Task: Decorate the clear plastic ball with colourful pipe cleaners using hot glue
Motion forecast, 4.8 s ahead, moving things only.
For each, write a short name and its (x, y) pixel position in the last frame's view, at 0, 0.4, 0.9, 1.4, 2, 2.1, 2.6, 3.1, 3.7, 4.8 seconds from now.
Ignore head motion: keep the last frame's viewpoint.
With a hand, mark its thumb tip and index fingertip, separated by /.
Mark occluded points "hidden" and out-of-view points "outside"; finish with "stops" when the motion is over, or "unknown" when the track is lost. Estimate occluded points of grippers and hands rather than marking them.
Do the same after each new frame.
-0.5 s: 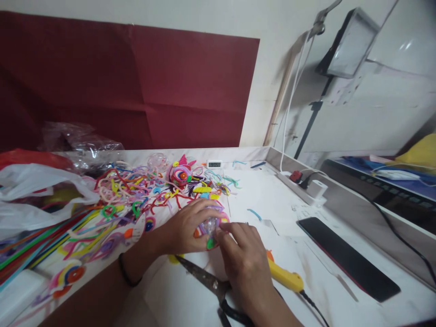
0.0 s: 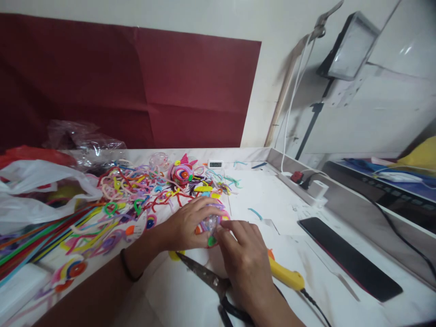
clear plastic ball with pipe cleaner decoration: (211, 224) (210, 225) (210, 224) (210, 224) (210, 223) (210, 223) (211, 224) (210, 222) (208, 225) (206, 236)
yellow hot glue gun: (277, 271) (277, 271) (277, 271) (277, 271) (277, 271) (277, 271) (277, 271) (277, 271) (253, 252) (282, 239)
left hand: (213, 238)/(224, 217) (212, 225)/(224, 216) (212, 226)/(224, 217) (211, 226)/(224, 217) (212, 233)/(223, 217) (209, 233)/(223, 217) (212, 237)/(224, 216) (205, 231)/(223, 211) (203, 233)/(220, 214) (192, 247)/(213, 230)
right hand: (220, 234)/(216, 233) (219, 234)/(215, 233) (220, 233)/(215, 233) (222, 232)/(214, 230) (223, 231)/(216, 227) (223, 231)/(216, 227) (222, 231)/(216, 225) (227, 228)/(221, 222) (276, 270)/(264, 270) (284, 253)/(276, 260)

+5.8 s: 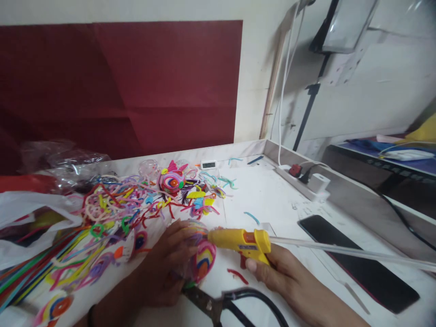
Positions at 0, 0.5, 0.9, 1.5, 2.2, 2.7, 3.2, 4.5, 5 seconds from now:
yellow hot glue gun: (247, 243) (248, 242) (246, 240) (248, 242) (248, 242) (246, 238) (243, 235) (260, 240) (255, 232)
right hand: (243, 258)/(236, 261) (245, 254)/(235, 252) (242, 252)/(236, 259) (242, 253)/(235, 254) (243, 255)/(238, 261) (241, 249)/(247, 265) (238, 250)/(251, 269) (256, 257)/(248, 246) (271, 237)/(253, 220)

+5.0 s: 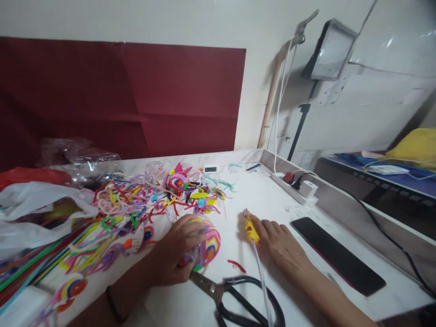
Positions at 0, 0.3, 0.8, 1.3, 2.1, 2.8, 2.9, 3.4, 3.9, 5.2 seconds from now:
yellow hot glue gun: (253, 230) (251, 232) (278, 247) stops
left hand: (186, 259)/(207, 239) (184, 260)/(207, 239) (187, 261)/(209, 241) (187, 260)/(208, 241) (196, 256)/(208, 233) (196, 262)/(207, 236) stops
right hand: (267, 233)/(251, 218) (270, 237)/(255, 227) (211, 226)/(212, 228) (212, 227)/(207, 230) (204, 217)/(205, 215) (201, 216)/(201, 211) (204, 217)/(205, 217) (209, 223)/(208, 225) stops

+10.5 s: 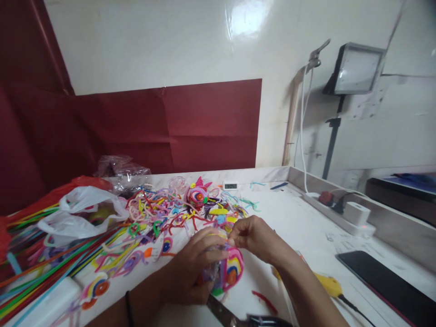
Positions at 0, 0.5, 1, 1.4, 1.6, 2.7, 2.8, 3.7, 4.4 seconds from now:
clear plastic ball with pipe cleaner decoration: (223, 265) (223, 265) (223, 265) (223, 265) (223, 265) (223, 263) (223, 264) (223, 264) (211, 253)

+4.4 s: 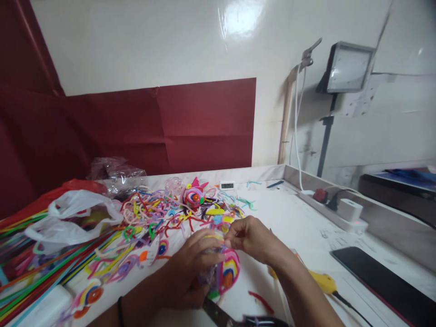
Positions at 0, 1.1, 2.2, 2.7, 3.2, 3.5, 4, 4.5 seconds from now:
clear plastic ball with pipe cleaner decoration: (206, 255) (218, 264) (214, 260) (213, 262) (213, 262) (213, 262) (212, 258) (213, 258)
left hand: (211, 285)/(225, 259) (210, 279)/(226, 257) (207, 271)/(204, 223) (196, 242)/(191, 213) (199, 241)/(206, 231) (198, 240)/(204, 226) (201, 237)/(212, 229) (198, 237)/(209, 228)

